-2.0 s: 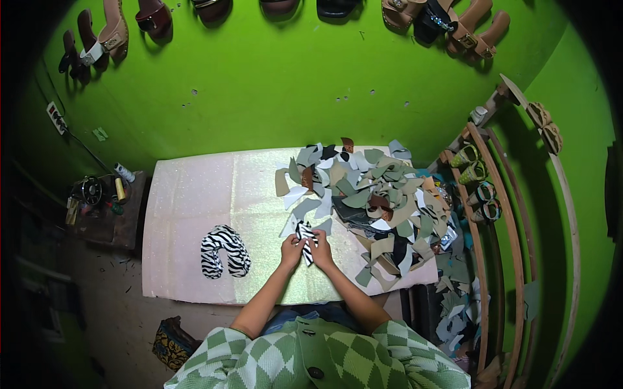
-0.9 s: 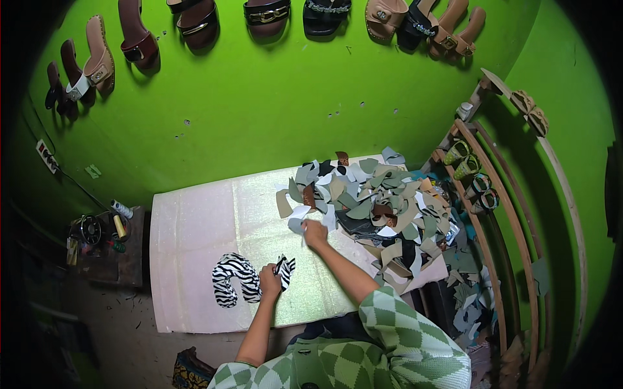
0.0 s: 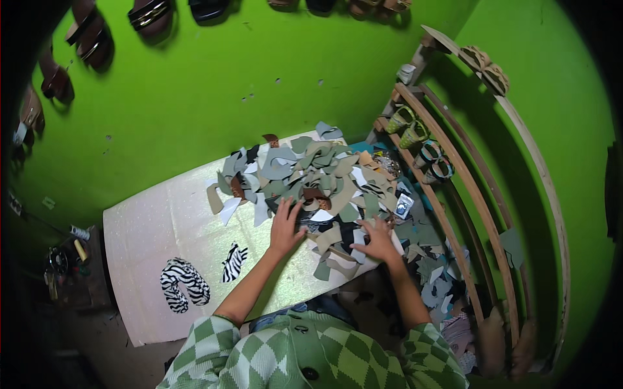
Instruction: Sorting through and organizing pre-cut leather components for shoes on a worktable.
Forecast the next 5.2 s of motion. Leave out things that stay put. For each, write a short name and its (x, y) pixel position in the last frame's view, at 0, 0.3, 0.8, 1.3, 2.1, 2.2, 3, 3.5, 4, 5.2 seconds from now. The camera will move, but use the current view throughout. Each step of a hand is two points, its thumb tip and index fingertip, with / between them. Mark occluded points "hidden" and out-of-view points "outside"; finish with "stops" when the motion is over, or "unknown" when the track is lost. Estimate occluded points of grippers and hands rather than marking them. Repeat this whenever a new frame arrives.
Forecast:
left hand: (304, 230)/(301, 202) (320, 225)/(330, 198) (312, 192)/(316, 181) (310, 184)/(312, 170) (302, 181)/(305, 178) (302, 181)/(306, 179) (307, 221)/(319, 205) (296, 208)/(299, 198) (307, 172)/(310, 160) (265, 165)/(263, 150)
right hand: (354, 246)/(360, 221) (355, 250)/(355, 236) (382, 226)/(381, 216) (383, 198)/(383, 185) (347, 253)/(344, 232) (348, 249)/(346, 228) (359, 238)/(353, 216) (355, 239)/(349, 218) (356, 188)/(354, 178) (326, 128)/(325, 121)

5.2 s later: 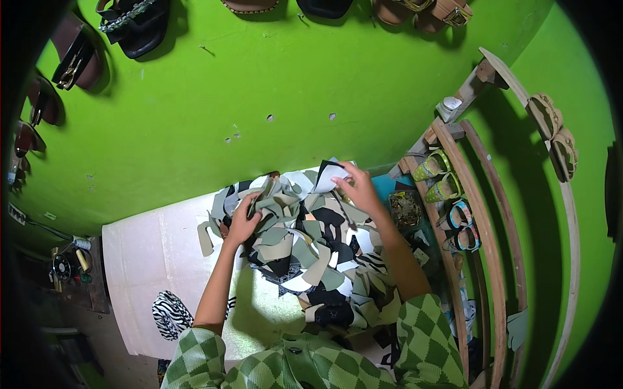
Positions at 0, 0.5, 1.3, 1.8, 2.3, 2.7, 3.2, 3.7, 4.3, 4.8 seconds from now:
U-shaped zebra-print piece: hidden hidden (300, 255) (275, 266) (235, 303) stops
black and white leather piece: (330, 176) (309, 200) hidden hidden hidden hidden hidden hidden hidden hidden
pile of leather cutouts: (302, 243) (309, 246) (309, 246) (309, 246) (311, 248) (298, 243) (304, 242) (300, 244) (305, 242) (315, 243)
left hand: (259, 213)/(258, 194) (287, 215)/(287, 207) (290, 266)/(288, 254) (254, 265)/(260, 256) (231, 280)/(230, 269) (281, 263)/(279, 241) (257, 231)/(253, 233) (267, 246)/(258, 245) (296, 279)/(297, 253) (351, 244)/(363, 229)
right hand: (335, 180)/(335, 168) (323, 199)/(316, 190) (293, 262)/(301, 248) (333, 232)/(334, 218) (323, 224)/(324, 209) (308, 213)/(309, 209) (332, 187)/(332, 184) (340, 251)/(328, 249) (369, 254)/(374, 233) (366, 271)/(364, 267)

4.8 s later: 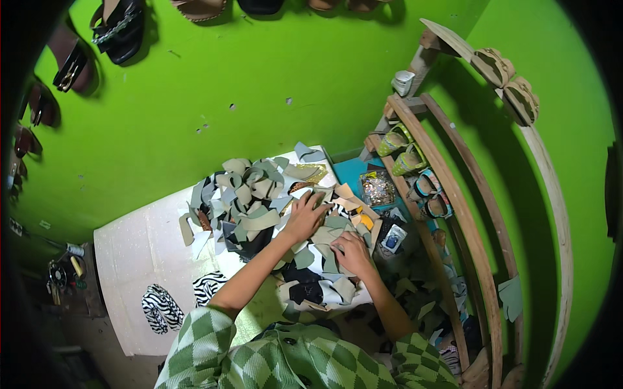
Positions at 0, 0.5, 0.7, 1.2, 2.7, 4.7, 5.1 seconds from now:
zebra-print strip: (334, 207) (334, 207) (349, 214) (319, 238) (311, 247) (294, 270) (231, 278)
left hand: (321, 220)/(331, 204) (299, 231)/(299, 229) (268, 231)/(267, 231) (302, 224)/(302, 222) (305, 235)/(304, 232) (283, 243)/(283, 244) (225, 260)/(224, 259)
right hand: (339, 247)/(337, 243) (342, 242)/(340, 232) (346, 227)/(348, 218) (339, 243)/(339, 238) (333, 225)/(333, 223) (308, 249)/(310, 244) (269, 263)/(267, 247)

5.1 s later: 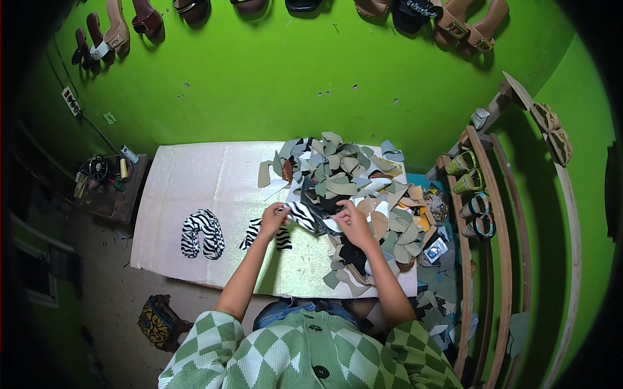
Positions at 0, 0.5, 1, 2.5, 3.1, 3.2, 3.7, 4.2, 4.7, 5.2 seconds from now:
wide zebra-print piece: hidden hidden hidden hidden hidden hidden hidden (397, 229) (401, 235) (423, 216)
left hand: (291, 210)/(289, 210) (296, 214)/(287, 199) (388, 242)/(394, 227) (374, 249)/(382, 232) (366, 255)/(375, 243) stops
right hand: (338, 220)/(342, 205) (408, 225)/(413, 216) (402, 246)/(401, 235) (393, 236)/(394, 232) (392, 246)/(392, 244) (391, 247)/(392, 244) (397, 235)/(393, 225) (403, 247)/(404, 244) (412, 242)/(415, 237) (427, 225)/(429, 223)

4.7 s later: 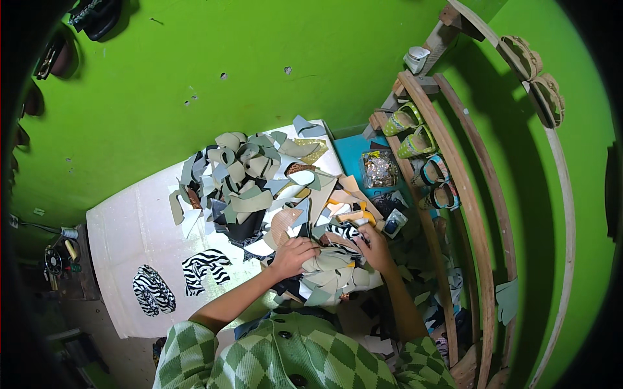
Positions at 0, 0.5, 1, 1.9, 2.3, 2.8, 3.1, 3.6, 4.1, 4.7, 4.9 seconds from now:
wide zebra-print piece: (343, 232) (365, 203) (342, 236) (357, 204) (346, 204) (367, 204) (340, 222) (348, 239) (337, 245) (346, 237) (318, 240)
curved zebra-print piece: hidden hidden hidden hidden hidden hidden hidden (316, 204) (319, 209) (309, 214) (296, 232)
left hand: (307, 263)/(317, 253) (307, 266)/(316, 255) (309, 266)/(315, 247) (338, 220)/(342, 204) (331, 218)/(332, 211) (306, 213)/(309, 208) (301, 232)/(309, 229) (301, 206)/(301, 207) (310, 211)/(312, 196) (306, 201)/(302, 188) (303, 216)/(305, 217)
right hand: (359, 238)/(361, 231) (372, 214)/(374, 210) (349, 242)/(349, 231) (358, 212)/(361, 211) (352, 211)/(354, 212) (378, 210)/(378, 206) (355, 227)/(353, 220) (352, 244)/(351, 235) (342, 247)/(344, 239) (344, 234)/(345, 222) (322, 236)/(324, 221)

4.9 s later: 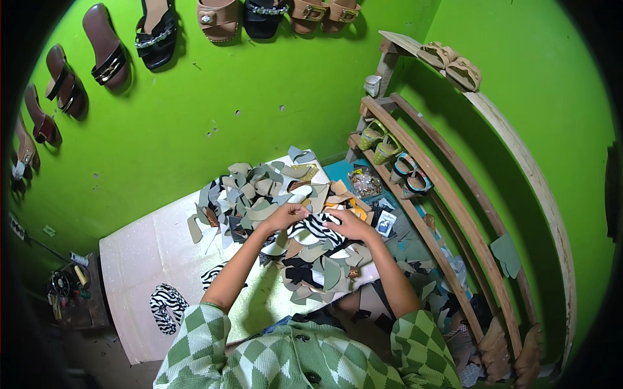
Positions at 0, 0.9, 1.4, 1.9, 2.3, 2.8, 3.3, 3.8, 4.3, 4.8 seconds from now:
wide zebra-print piece: (321, 230) (308, 228) (264, 233) (220, 276) (227, 275) stops
curved zebra-print piece: (303, 227) (293, 239) (253, 247) hidden hidden hidden hidden hidden hidden hidden
large white leather cutout: hidden hidden hidden hidden hidden hidden hidden (328, 251) (322, 261) (314, 266)
left hand: (306, 214)/(308, 216) (300, 226)/(302, 228) (259, 231)/(258, 236) (220, 274)/(218, 262) (218, 270)/(216, 262) (291, 248)/(293, 240) (313, 236)/(306, 236) (319, 247)/(302, 236) (308, 255)/(295, 243) (298, 262)/(292, 249)
right hand: (324, 225)/(324, 215) (328, 212)/(320, 208) (294, 223)/(296, 209) (232, 268)/(229, 258) (286, 239)/(285, 224) (345, 234)/(355, 220) (334, 252)/(338, 240) (338, 250)/(334, 240) (325, 241)/(325, 235) (340, 237)/(339, 214)

